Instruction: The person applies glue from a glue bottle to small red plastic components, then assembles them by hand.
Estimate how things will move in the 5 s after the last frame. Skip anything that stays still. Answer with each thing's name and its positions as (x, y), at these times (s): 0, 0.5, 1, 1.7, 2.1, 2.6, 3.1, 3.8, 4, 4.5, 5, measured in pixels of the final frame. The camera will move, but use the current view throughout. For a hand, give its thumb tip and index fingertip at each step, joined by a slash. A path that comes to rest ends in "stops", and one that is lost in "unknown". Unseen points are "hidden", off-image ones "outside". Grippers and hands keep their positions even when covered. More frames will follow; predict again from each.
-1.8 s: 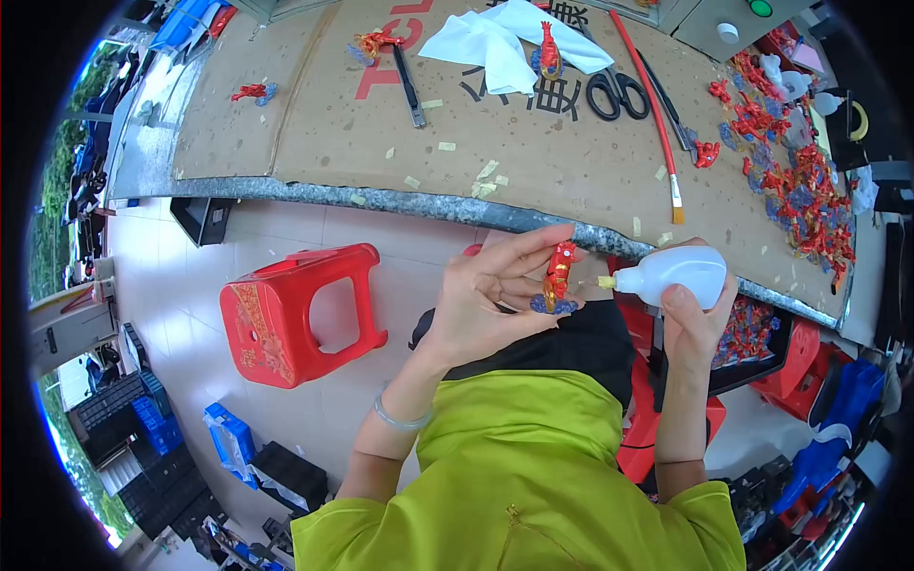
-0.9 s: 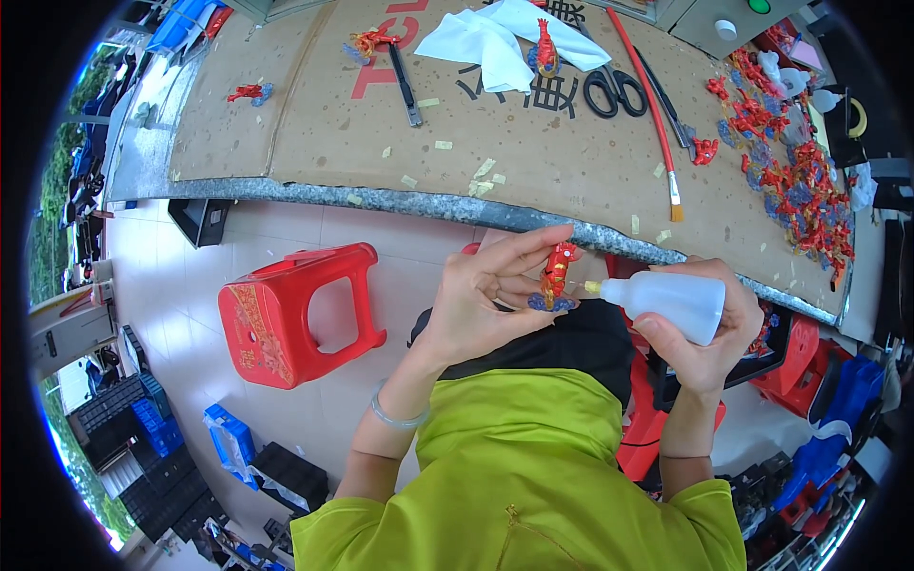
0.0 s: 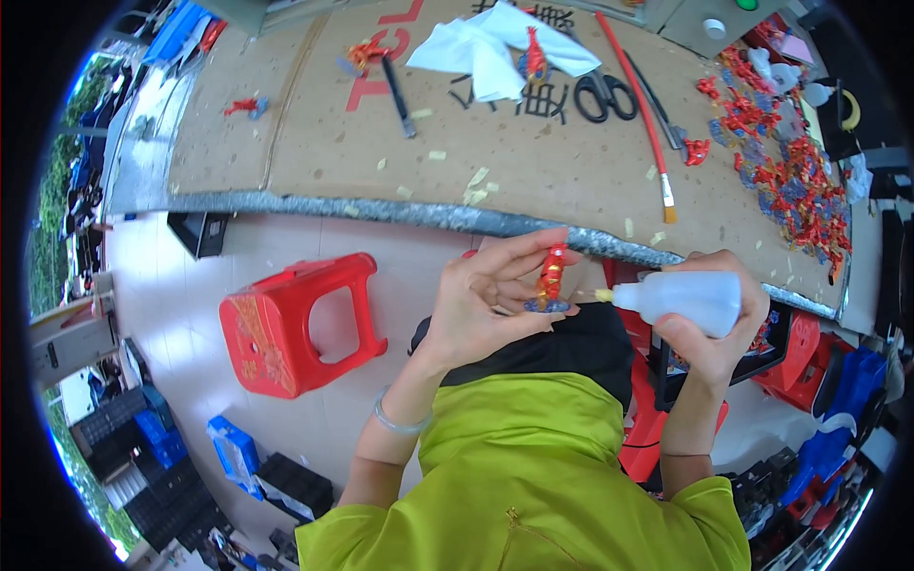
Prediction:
red horse figurine with blue base: (551, 278) (559, 169) (523, 148) (549, 160) (560, 159) (560, 160) (559, 160) (552, 161) (556, 161) (565, 167) (574, 174)
white plastic glue bottle: (683, 300) (737, 222) (741, 219) (741, 219) (741, 219) (741, 219) (741, 219) (741, 219) (741, 219) (732, 218) (699, 207)
orange lighter: (834, 267) (834, 267) (834, 264) (808, 289) (778, 251) (778, 246) (775, 246) (832, 292) (833, 284) (835, 276) (835, 276)
left hand: (554, 325)/(558, 235) (572, 206)/(564, 132) (542, 177)/(527, 113) (561, 192)/(547, 121) (569, 187)/(556, 119) unknown
right hand: (650, 318)/(668, 275) (712, 233)/(723, 200) (828, 278)/(829, 275) (834, 282)/(801, 288) (809, 233)/(774, 267) (808, 229)/(773, 264) (803, 227)/(770, 267) (832, 293)/(824, 297) (833, 288)/(835, 293) (716, 224)/(736, 196) (703, 226)/(682, 186)

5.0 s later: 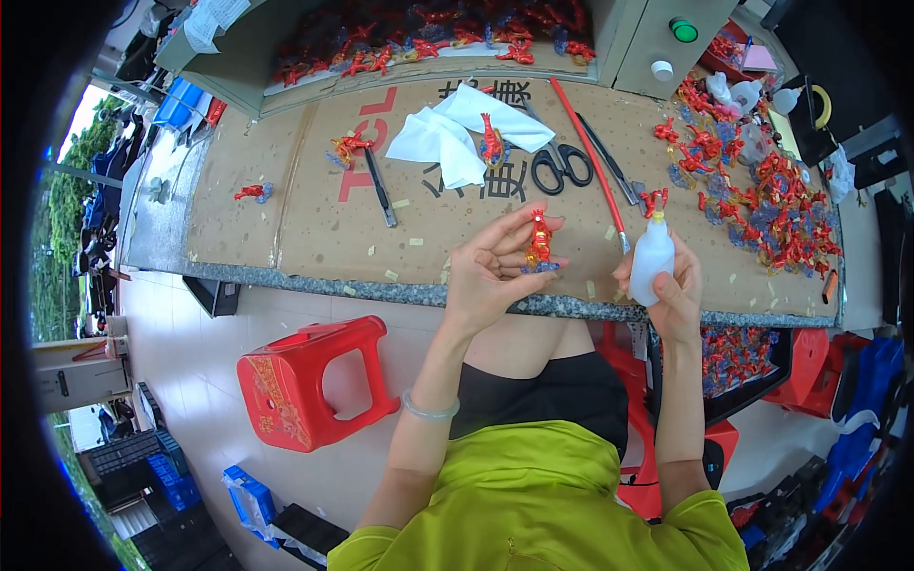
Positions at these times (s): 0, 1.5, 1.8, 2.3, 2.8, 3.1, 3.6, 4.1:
white plastic glue bottle: (653, 261) (644, 242) (648, 246) (643, 256) (647, 256) (652, 250) (647, 250) (643, 253)
right hand: (659, 279)/(643, 239) (640, 247)/(641, 223) (638, 251)/(643, 227) (623, 267)/(637, 234) (631, 268)/(645, 231) (640, 258)/(649, 225) (633, 260)/(643, 226) (625, 264)/(639, 233)

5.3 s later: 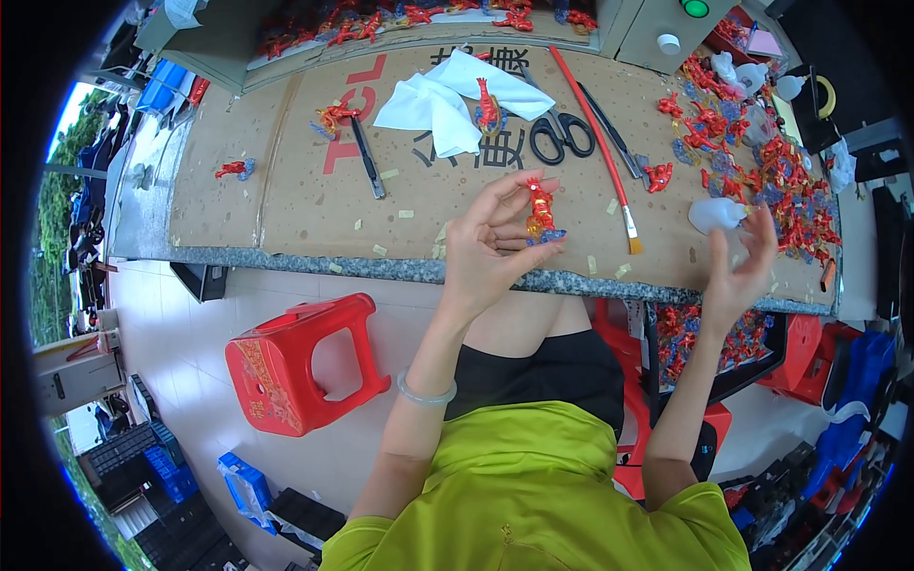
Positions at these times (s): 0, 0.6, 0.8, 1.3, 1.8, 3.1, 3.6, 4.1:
red horse figurine with blue base: (541, 213) (553, 219) (573, 234) (558, 253) (561, 257) stops
left hand: (556, 243)/(535, 171) (564, 257)/(541, 178) (549, 250)/(543, 184) (544, 246)/(551, 231) (542, 244)/(555, 237) stops
right hand: (719, 232)/(747, 214) (564, 240)/(566, 211) (586, 243)/(581, 223) (573, 259)/(572, 242) (574, 257)/(575, 252) stops

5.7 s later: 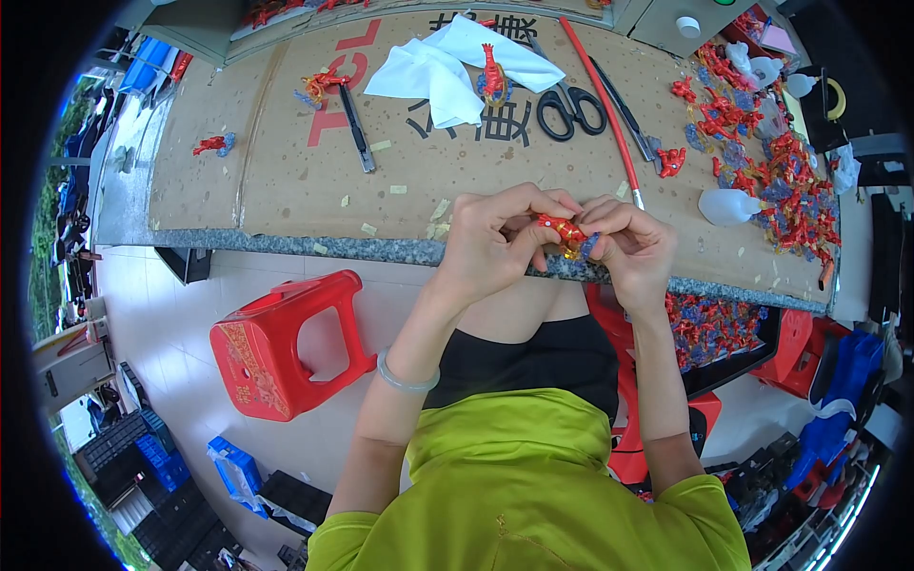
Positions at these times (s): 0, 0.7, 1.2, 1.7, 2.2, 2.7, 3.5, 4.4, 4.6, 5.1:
red horse figurine with blue base: (570, 237) (570, 237) (570, 237) (570, 237) (571, 237) (582, 245) (586, 256) (579, 250) stops
right hand: (581, 242)/(585, 233) (582, 240)/(583, 233) (584, 242)/(584, 231) (583, 242)/(585, 233) (585, 245)/(586, 231) (611, 231)/(600, 230) (604, 258)/(601, 250) (603, 251)/(597, 247) (608, 260)/(601, 254) (604, 259)/(597, 251)

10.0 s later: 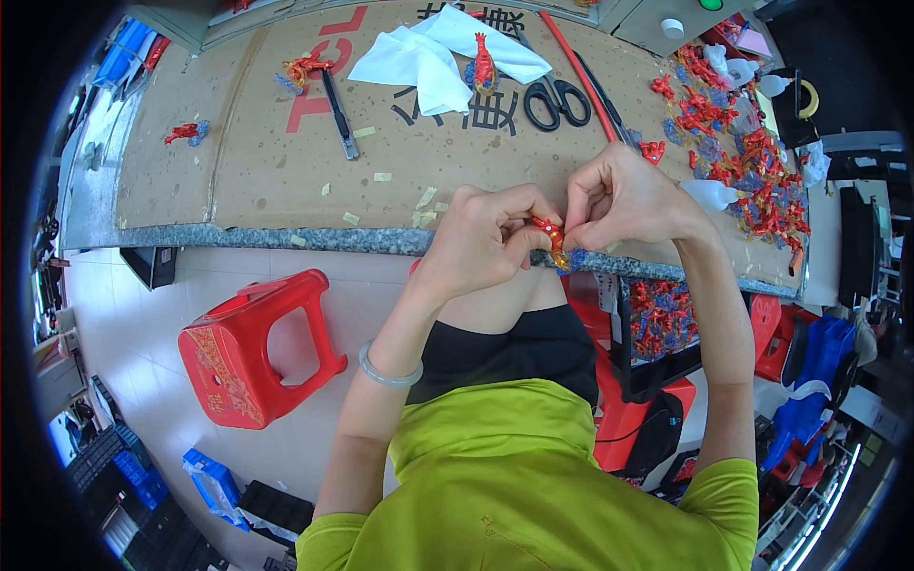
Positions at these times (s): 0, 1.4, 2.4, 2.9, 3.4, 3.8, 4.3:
red horse figurine with blue base: (556, 240) (553, 207) (540, 196) (544, 208) (542, 215) (536, 231) hidden
right hand: (581, 244)/(578, 236) (578, 216)/(575, 186) (578, 172)/(563, 159) (568, 183)/(557, 164) (559, 193)/(548, 170) (565, 268)/(557, 219) (704, 336)/(710, 328)

